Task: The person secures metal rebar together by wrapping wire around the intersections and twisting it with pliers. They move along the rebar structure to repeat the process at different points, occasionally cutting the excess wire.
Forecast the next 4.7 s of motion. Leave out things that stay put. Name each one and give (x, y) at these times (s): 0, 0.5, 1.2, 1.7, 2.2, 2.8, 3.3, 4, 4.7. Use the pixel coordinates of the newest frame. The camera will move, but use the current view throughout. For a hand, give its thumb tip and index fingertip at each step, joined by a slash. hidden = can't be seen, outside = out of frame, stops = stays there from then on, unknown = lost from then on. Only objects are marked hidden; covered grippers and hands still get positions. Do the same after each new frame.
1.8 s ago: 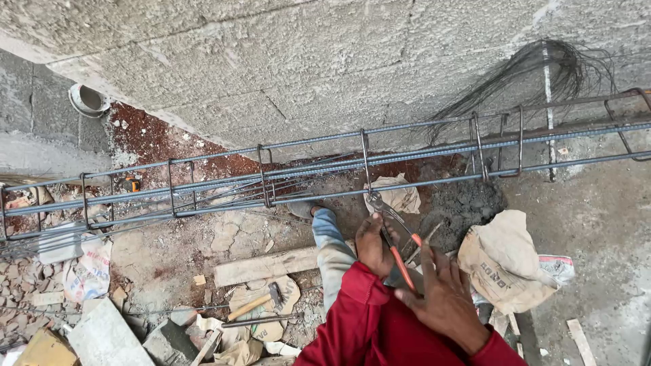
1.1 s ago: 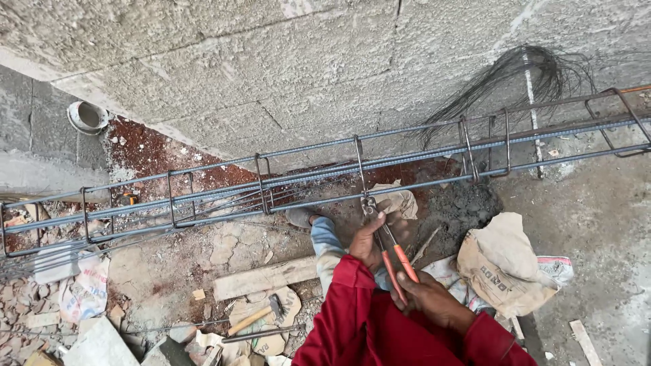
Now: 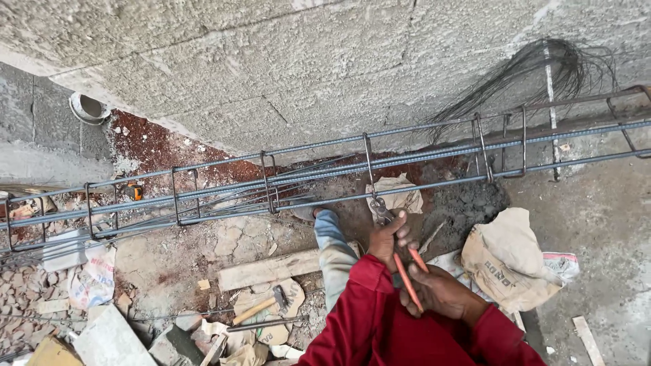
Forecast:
orange-handled pliers: (397, 247) (413, 230) (389, 245) (394, 241) (412, 235) (420, 219) (413, 190) (418, 220) (408, 205)
left hand: (402, 214)/(402, 221) (403, 200)/(404, 200) (392, 218)/(396, 224) (397, 217)/(400, 218) (411, 215)/(405, 214) (347, 212)/(344, 205) (361, 211)/(366, 202) (466, 244)/(467, 242) (436, 191)/(443, 189)
right hand: (411, 268)/(404, 266) (445, 265)/(456, 231) (400, 282)/(392, 276) (400, 279)/(401, 281) (415, 300)/(428, 253) (415, 235)/(412, 226) (406, 199)/(414, 178) (513, 225)/(490, 211) (469, 181)/(472, 159)

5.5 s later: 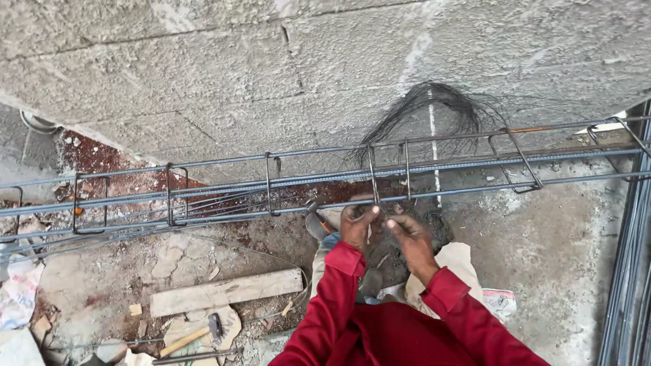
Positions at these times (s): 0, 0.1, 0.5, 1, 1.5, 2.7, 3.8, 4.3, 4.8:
orange-handled pliers: (328, 226) (327, 224) (328, 217) (330, 222) (329, 218) hidden (363, 258) (409, 275) (395, 245)
rectangular steel stirrup: (406, 171) (406, 171) (419, 167) (414, 170) (410, 164) (407, 170) stops
thin tie wire strand: (379, 210) (380, 210) (386, 205) (386, 205) (389, 200) (384, 187) (348, 202) (386, 224) (382, 214)
left hand: (376, 209)/(373, 199) (378, 209)/(373, 199) (385, 210)/(378, 203) (386, 206)/(378, 200) (387, 204)/(380, 199) (379, 185)/(378, 174) (319, 219)/(313, 213) (394, 248)/(401, 258) (387, 233)/(397, 248)
right hand: (390, 224)/(387, 220) (388, 221)/(386, 219) (393, 206)/(392, 198) (384, 190)/(388, 199) (393, 188)/(395, 185) (388, 215)/(379, 200) (357, 249)/(367, 234) (423, 294)/(434, 275) (397, 264)/(411, 248)

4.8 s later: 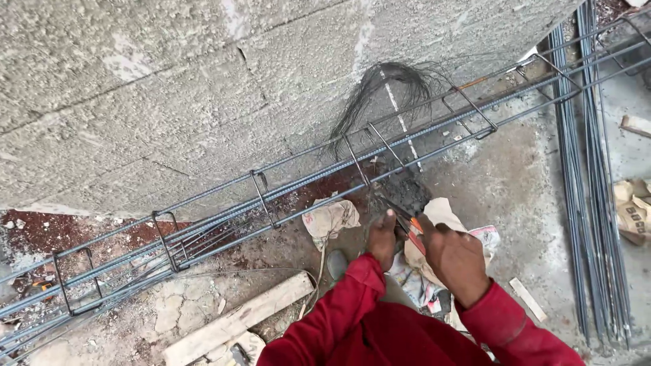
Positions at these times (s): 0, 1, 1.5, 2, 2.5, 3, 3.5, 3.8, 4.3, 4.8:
orange-handled pliers: (404, 221) (408, 199) (402, 240) (412, 228) (427, 232) (429, 248) (425, 253) (428, 261) (362, 182) (341, 223)
left hand: (390, 214)/(403, 224) (390, 201)/(400, 203) (401, 235)/(416, 218) (413, 226)/(421, 217) (425, 227)/(445, 219) (432, 244)/(444, 237) (419, 243)/(438, 235) (426, 251)/(437, 244) (338, 262)/(337, 249) (356, 271)/(352, 260)
right hand: (417, 236)/(422, 217) (441, 219)/(441, 186) (397, 256)/(404, 251) (421, 240)/(434, 233) (433, 247)/(441, 239) (419, 265)/(431, 270) (429, 257)/(425, 269) (414, 275)/(424, 292) (349, 200)/(351, 176) (340, 240)/(350, 229)

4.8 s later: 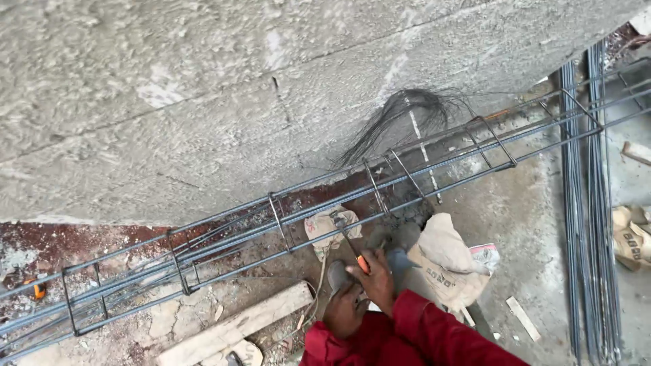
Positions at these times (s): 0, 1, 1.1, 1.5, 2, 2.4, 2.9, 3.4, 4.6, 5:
orange-handled pliers: (354, 250) (347, 253) (357, 247) (355, 248) (353, 250) (354, 256) (350, 254) (328, 266) (457, 190) (407, 175)
rectangular steel stirrup: (405, 175) (441, 177) (445, 175) (453, 169) (467, 165) (483, 163) (479, 163) (471, 164) (467, 168) (467, 167)
left hand: (368, 301)/(363, 290) (341, 213)/(348, 184) (343, 207)/(344, 176) (339, 200)/(340, 176) (336, 203)/(339, 176) (337, 204)/(339, 177) (336, 208)/(338, 182) (368, 262)/(371, 261) (435, 183)/(438, 180) (381, 173)/(389, 169)
right hand: (353, 268)/(363, 257) (435, 187)/(438, 185) (439, 184)/(437, 178) (450, 172)/(446, 168) (464, 170)/(462, 159) (477, 168)/(479, 161) (478, 170)/(477, 163) (471, 172)/(473, 167) (468, 170)/(471, 164) (466, 170)/(467, 166)

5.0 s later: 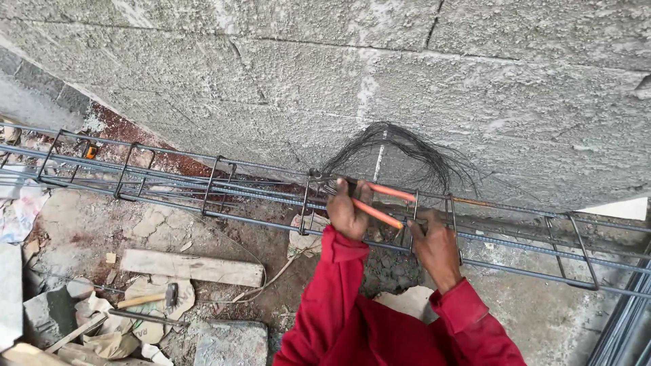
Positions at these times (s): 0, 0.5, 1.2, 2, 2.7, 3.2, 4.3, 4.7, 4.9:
orange-handled pliers: (362, 197) (352, 191) (354, 194) (385, 224) (384, 233) (367, 200) (408, 205) (473, 230) (470, 228)
left hand: (339, 181)/(349, 182) (342, 181)/(341, 181) (336, 191)/(341, 181) (388, 220)/(386, 186) (384, 241)/(403, 220) (370, 223)/(385, 187) (391, 211)/(416, 192) (469, 235)/(492, 216) (465, 235)/(488, 216)
right hand: (409, 223)/(417, 221) (407, 222)/(419, 218) (397, 186)/(396, 167) (396, 229)/(388, 211) (427, 238)/(421, 226) (409, 235)/(417, 237) (523, 260)/(527, 262) stops

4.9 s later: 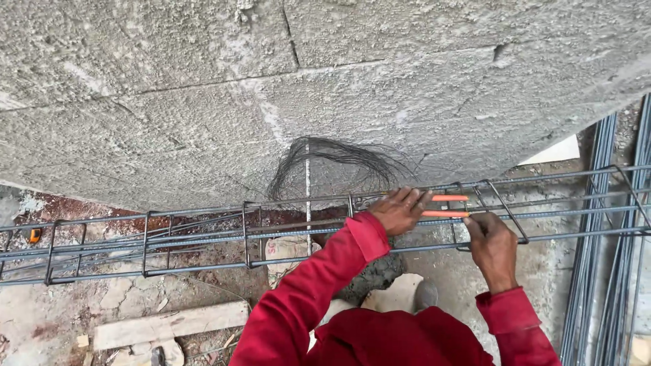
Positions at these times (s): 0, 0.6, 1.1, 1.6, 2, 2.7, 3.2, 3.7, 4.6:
orange-handled pliers: (417, 207) (414, 198) (411, 196) (459, 198) (510, 196) (516, 186) (514, 186) (608, 171) (600, 183)
rectangular steel stirrup: (627, 198) (627, 198) (627, 198) (627, 198) (599, 200) (599, 198) (610, 199) (637, 201) outside
left hand: (415, 214)/(429, 191) (415, 207)/(426, 182) (406, 206)/(422, 181) (454, 209)/(471, 179) (505, 206)/(523, 179) (516, 199)/(529, 172) (509, 201)/(525, 172) (601, 187)/(624, 152) (604, 189)/(607, 167)
right hand: (467, 220)/(473, 220) (467, 220)/(473, 219) (466, 219)/(472, 220) (507, 215)/(512, 210) (579, 206)/(581, 206) (585, 207)/(586, 205) (580, 205)/(587, 204) (631, 206)/(637, 207) outside

